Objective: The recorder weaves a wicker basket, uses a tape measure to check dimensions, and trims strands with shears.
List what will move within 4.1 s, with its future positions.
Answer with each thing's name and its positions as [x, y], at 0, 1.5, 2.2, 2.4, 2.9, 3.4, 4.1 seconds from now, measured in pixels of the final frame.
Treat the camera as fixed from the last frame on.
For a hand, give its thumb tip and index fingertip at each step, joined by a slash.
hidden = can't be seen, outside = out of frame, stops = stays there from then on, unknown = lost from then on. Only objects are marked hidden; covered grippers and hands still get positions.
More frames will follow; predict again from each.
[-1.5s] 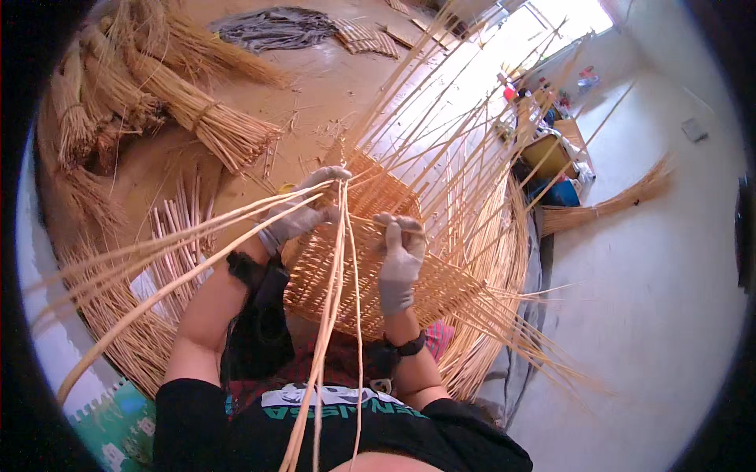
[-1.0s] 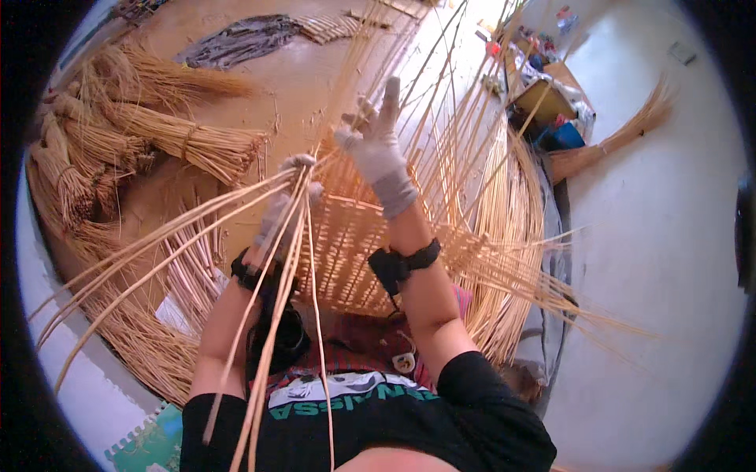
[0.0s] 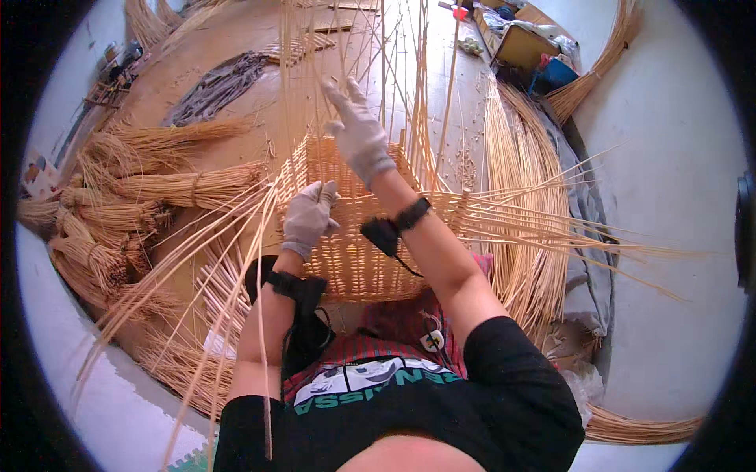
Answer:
woven wicker basket: [360, 224] [376, 219] [379, 217] [378, 215] [375, 214] [373, 226] [379, 223]
left hand: [334, 182]/[333, 197] [436, 215]/[459, 184] [442, 203]/[443, 184] [408, 191]/[412, 183] [390, 228]/[402, 217] [287, 229]/[277, 213] [277, 234]/[261, 207]
right hand: [338, 123]/[340, 86] [493, 169]/[494, 159] [425, 213]/[428, 176] [446, 197]/[471, 165] [448, 183]/[460, 187] [287, 182]/[316, 149] [288, 143]/[299, 125]

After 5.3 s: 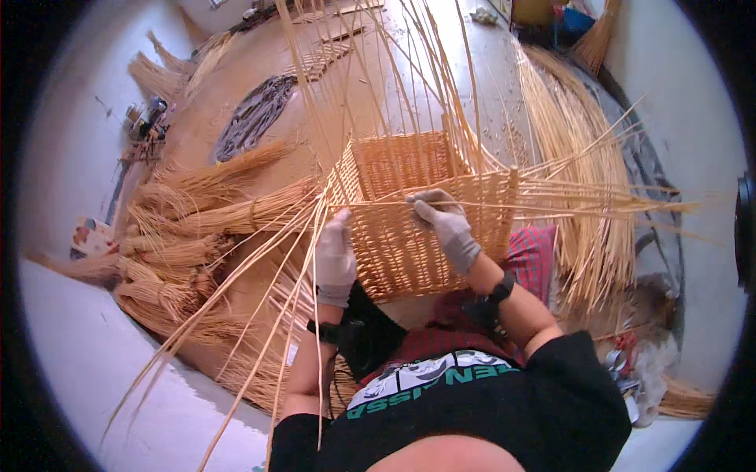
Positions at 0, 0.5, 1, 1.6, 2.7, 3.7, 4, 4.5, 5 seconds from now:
woven wicker basket: [416, 215] [424, 214] [422, 220] [419, 216] [414, 213] [395, 203] [405, 206] [411, 209] [412, 212]
left hand: [346, 229]/[345, 209] [361, 188]/[363, 191] [376, 183]/[368, 196] [410, 176]/[402, 186] [418, 219]/[409, 206] [279, 213]/[299, 217] [329, 230]/[318, 221] [341, 196]/[333, 189] [347, 224]/[339, 216]
right hand: [410, 204]/[408, 200] [362, 129]/[356, 84] [448, 187]/[440, 181] [418, 142]/[408, 111] [492, 198]/[488, 182] [388, 203]/[391, 217] [421, 191]/[414, 185] [320, 131]/[316, 129] [450, 191]/[449, 183]

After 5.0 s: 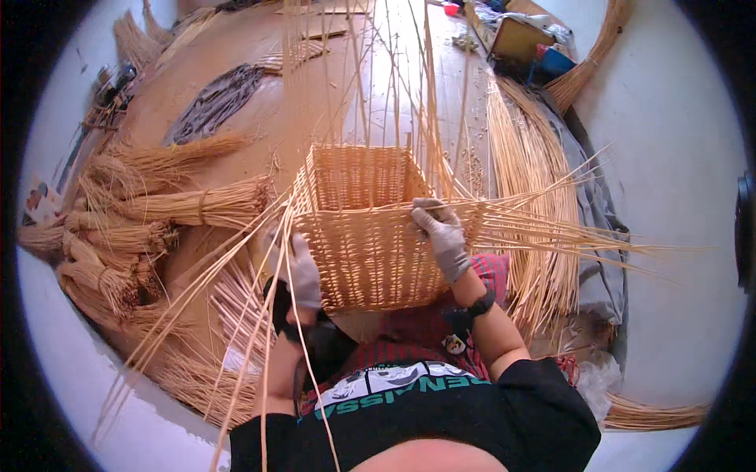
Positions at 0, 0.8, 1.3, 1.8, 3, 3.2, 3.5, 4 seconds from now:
woven wicker basket: [376, 228] [383, 231] [384, 230] [394, 235] [381, 232] [378, 227] [381, 224] [374, 225]
left hand: [309, 232]/[301, 223] [397, 230]/[407, 190] [442, 220]/[457, 197] [375, 234]/[382, 218] [334, 249]/[322, 205] [351, 242]/[348, 200] [375, 232]/[381, 194] [419, 220]/[437, 196]
right hand: [414, 211]/[414, 203] [425, 164]/[428, 132] [492, 180]/[508, 173] [488, 198]/[492, 185] [333, 138]/[327, 102] [413, 194]/[420, 165] [438, 169]/[442, 146] [470, 179]/[491, 150]

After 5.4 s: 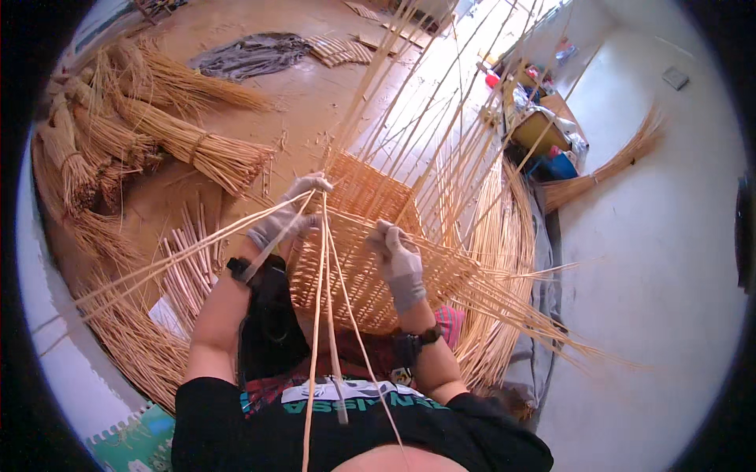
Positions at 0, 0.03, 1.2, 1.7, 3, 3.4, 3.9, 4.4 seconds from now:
woven wicker basket: [369, 248] [367, 247] [386, 252] [399, 250] [383, 255] [389, 254] [390, 252] [386, 246]
left hand: [328, 221]/[327, 191] [328, 220]/[327, 192] [359, 242]/[383, 217] [409, 249]/[439, 230] [302, 237]/[304, 197] [298, 231]/[297, 197] [335, 242]/[341, 213] [347, 237]/[371, 205]
right hand: [395, 231]/[382, 226] [393, 230]/[381, 225] [436, 211]/[452, 191] [481, 257]/[503, 248] [338, 146]/[360, 154] [358, 156]/[373, 142] [401, 225]/[393, 222] [437, 237]/[446, 221]

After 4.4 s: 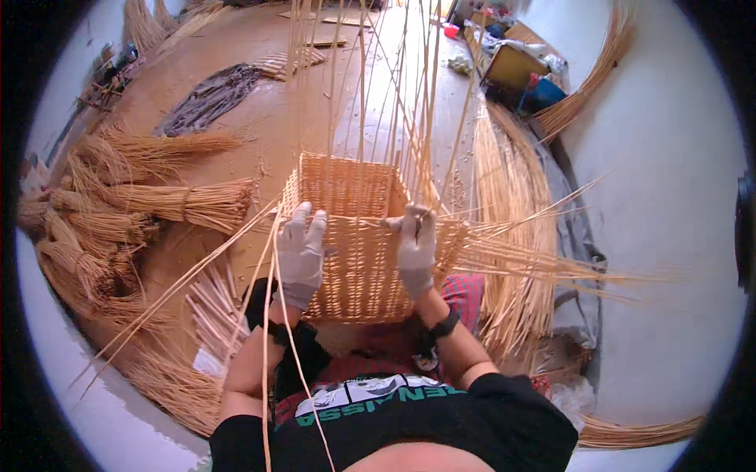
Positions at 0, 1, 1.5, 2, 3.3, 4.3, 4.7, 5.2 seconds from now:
left hand: [321, 241]/[326, 204] [393, 247]/[409, 229] [275, 239]/[268, 233] [286, 216]/[284, 204] [371, 235]/[385, 208] [274, 221]/[263, 207] [274, 241]/[270, 239] [322, 247]/[309, 203]
right hand: [405, 212]/[410, 192] [442, 239]/[445, 217] [281, 278]/[270, 261] [354, 216]/[344, 214] [420, 209]/[435, 189] [290, 294]/[279, 286] [336, 240]/[331, 225] [328, 142]/[356, 93]

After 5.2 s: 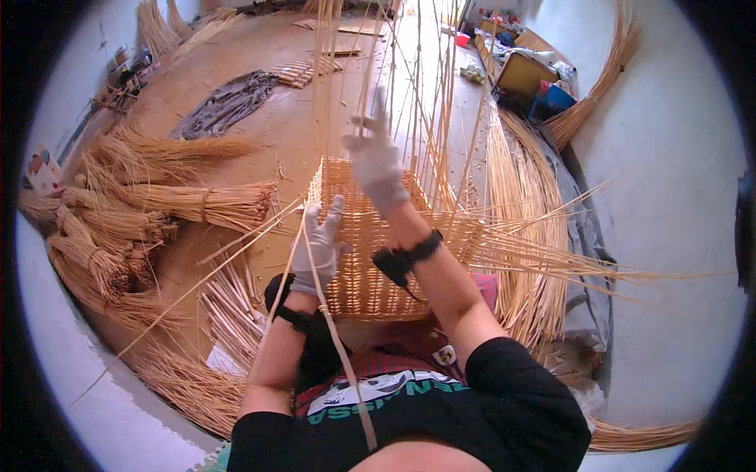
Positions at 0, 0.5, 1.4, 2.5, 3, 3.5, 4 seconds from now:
left hand: [345, 242]/[335, 200] [385, 235]/[394, 200] [318, 216]/[308, 201] [359, 231]/[363, 197] [304, 217]/[290, 206] [334, 200]/[312, 202] [338, 202]/[311, 201]
right hand: [355, 142]/[381, 98] [435, 171]/[439, 148] [380, 224]/[368, 219] [390, 166]/[396, 134] [327, 259]/[319, 244] [390, 188]/[383, 187] [405, 225]/[413, 203]

